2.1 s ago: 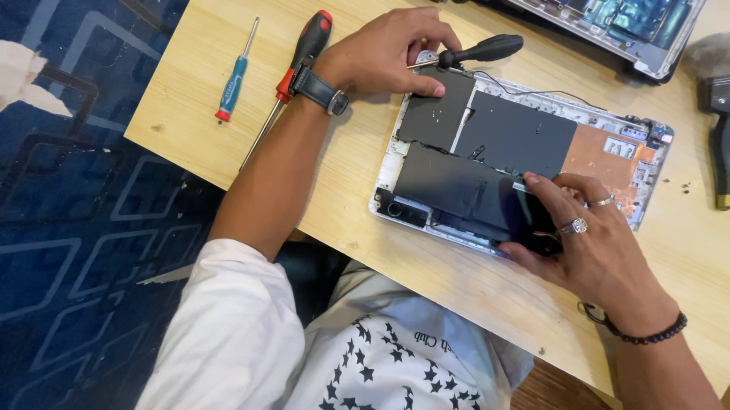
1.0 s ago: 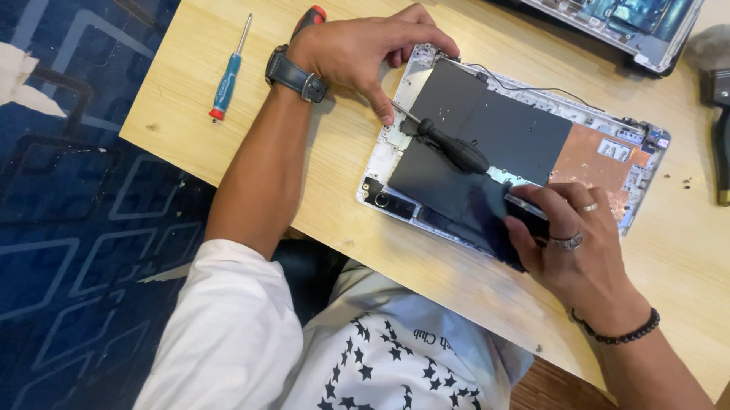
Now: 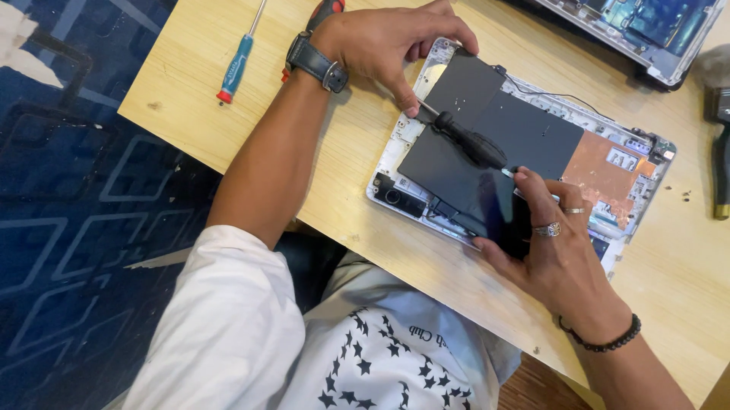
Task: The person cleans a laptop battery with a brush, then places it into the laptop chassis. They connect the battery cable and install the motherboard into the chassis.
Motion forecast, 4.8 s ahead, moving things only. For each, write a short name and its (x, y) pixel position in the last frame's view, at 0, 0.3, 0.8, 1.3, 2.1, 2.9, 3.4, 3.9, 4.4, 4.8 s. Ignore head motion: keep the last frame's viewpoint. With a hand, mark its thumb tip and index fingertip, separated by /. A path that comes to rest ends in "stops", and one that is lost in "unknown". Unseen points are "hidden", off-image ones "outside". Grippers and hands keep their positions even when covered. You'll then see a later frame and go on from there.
black laptop battery: (459, 180) (452, 176) (446, 178) (454, 183) (451, 194) (448, 195) (454, 198) (472, 193) (477, 194) (488, 196)
long black-handled screwdriver: (443, 121) (437, 118) (433, 117) (443, 115) (444, 122) (445, 121) (443, 126) (445, 106) (445, 120) (452, 133)
left hand: (415, 121)/(468, 56) (407, 115)/(461, 53) (401, 114)/(454, 56) (403, 117)/(455, 60) (410, 114)/(452, 78) (409, 117)/(452, 76) (404, 148)/(474, 71) (418, 220)/(517, 172) (420, 205)/(508, 184) (438, 233)/(529, 188)
right hand: (480, 244)/(520, 177) (474, 245)/(513, 181) (470, 240)/(507, 182) (484, 246)/(519, 183) (477, 261)/(510, 179) (474, 265)/(506, 197) (522, 286)/(548, 246) (529, 275)/(544, 262) (536, 278)/(548, 254) (542, 284)/(556, 262)

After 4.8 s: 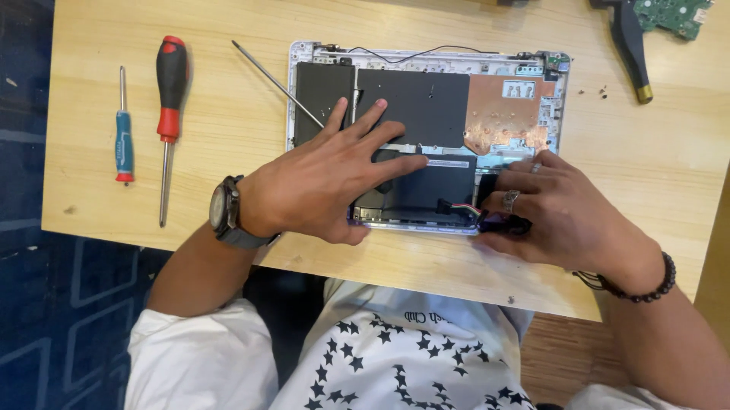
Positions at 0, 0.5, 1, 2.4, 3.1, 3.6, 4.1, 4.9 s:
black laptop battery: (394, 178) (389, 171) (391, 165) (391, 155) (387, 153) (388, 163) (392, 163) (385, 167)
long black-handled screwdriver: (331, 134) (331, 133) (331, 118) (326, 114) (323, 112) (328, 125) stops
left hand: (362, 230)/(423, 159) (376, 211)/(431, 184) (374, 204)/(415, 169) (368, 194)/(394, 169) (369, 190)/(392, 165) (382, 208)/(409, 183) (354, 205)/(424, 160) (361, 200)/(411, 150)
right hand: (475, 243)/(484, 215) (466, 230)/(480, 210) (458, 239)/(472, 214) (456, 239)/(454, 234) (434, 225)/(430, 233) (448, 226)/(458, 225) (454, 211)/(475, 221) (453, 207)/(462, 206)

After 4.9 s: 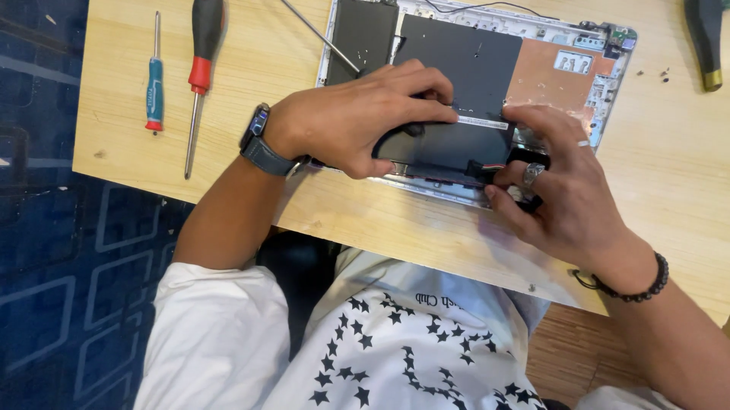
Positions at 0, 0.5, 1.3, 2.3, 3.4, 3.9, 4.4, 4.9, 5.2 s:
long black-handled screwdriver: (365, 79) (357, 70) (359, 72) (364, 67) (355, 63) (356, 67) (359, 68) (362, 70) (363, 73)
left hand: (391, 169)/(453, 121) (366, 160)/(449, 131) (368, 164)/(422, 125) (378, 166)/(429, 120) (378, 167)/(433, 105) (380, 182)/(446, 112) (382, 183)/(448, 112) (389, 186)/(451, 110) (387, 189)/(451, 110)
right hand: (490, 186)/(500, 188) (484, 197)/(492, 200) (483, 214)/(481, 209) (468, 192)/(472, 159) (457, 191)/(504, 122) (467, 180)/(465, 171) (473, 197)/(446, 189) (473, 188)/(443, 177) (482, 194)/(446, 183)

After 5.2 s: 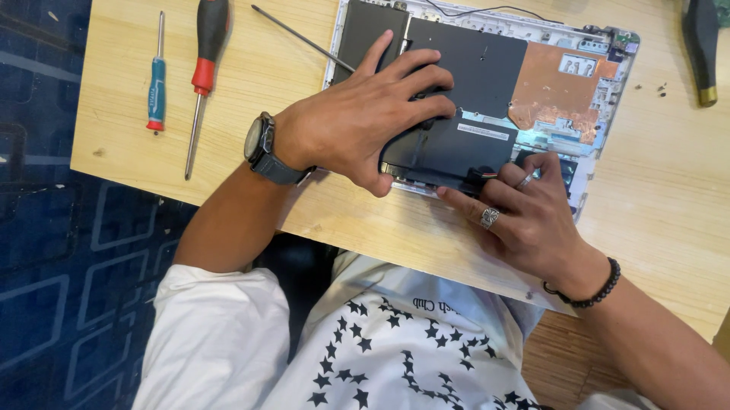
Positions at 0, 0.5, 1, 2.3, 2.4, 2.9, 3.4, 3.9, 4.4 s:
left hand: (382, 191)/(447, 113) (373, 190)/(445, 114) (392, 191)/(450, 114) (383, 179)/(446, 113) (384, 181)/(445, 114) (389, 185)/(448, 115) (394, 183)/(447, 118) (396, 185)/(447, 118) (397, 178)/(441, 120)
right hand: (477, 197)/(441, 185) (458, 203)/(441, 197) (452, 197)/(437, 191) (439, 194)/(403, 185) (436, 193)/(403, 184) (432, 189)/(418, 187) (440, 184)/(416, 179) (437, 176)/(428, 195) (416, 170)/(427, 179)

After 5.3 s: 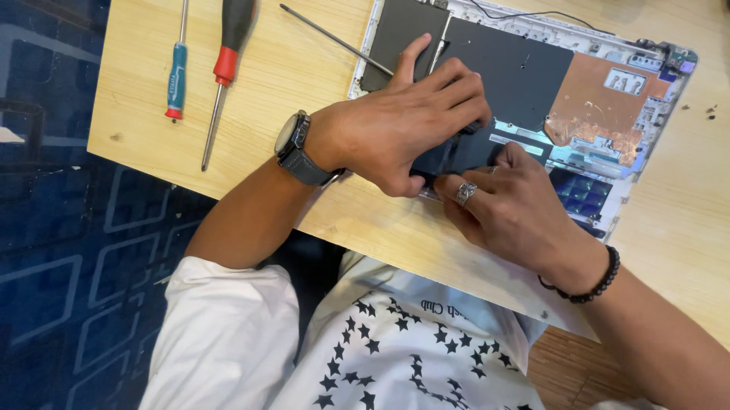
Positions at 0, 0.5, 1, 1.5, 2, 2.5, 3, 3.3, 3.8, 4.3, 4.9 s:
left hand: (419, 183)/(472, 122) (424, 192)/(473, 125) (434, 195)/(477, 123) (437, 195)/(478, 123) (450, 199)/(485, 120) (453, 195)/(491, 115) (453, 194)/(490, 116) (455, 196)/(492, 115) (460, 196)/(493, 116) stops
right hand: (444, 186)/(451, 198) (450, 211)/(440, 202) (481, 203)/(464, 209) (484, 209)/(467, 209) (485, 211)/(464, 207) (470, 209)/(467, 208) (478, 197)/(472, 201) (492, 199)/(475, 198) (489, 206)/(476, 204) (477, 203)/(480, 205) (470, 195)/(486, 213)

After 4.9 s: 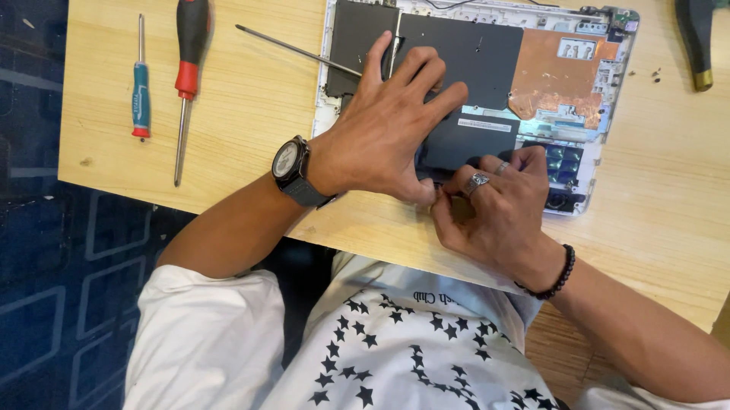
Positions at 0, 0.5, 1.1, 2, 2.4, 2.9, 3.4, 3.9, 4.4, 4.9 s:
right hand: (440, 185)/(458, 200) (445, 182)/(472, 208) (446, 185)/(470, 216) (451, 192)/(476, 207) (461, 185)/(474, 192) (460, 189)/(478, 193) (474, 196)/(495, 212) (503, 224)/(508, 219) (483, 209)/(482, 203) (494, 193)/(489, 201)

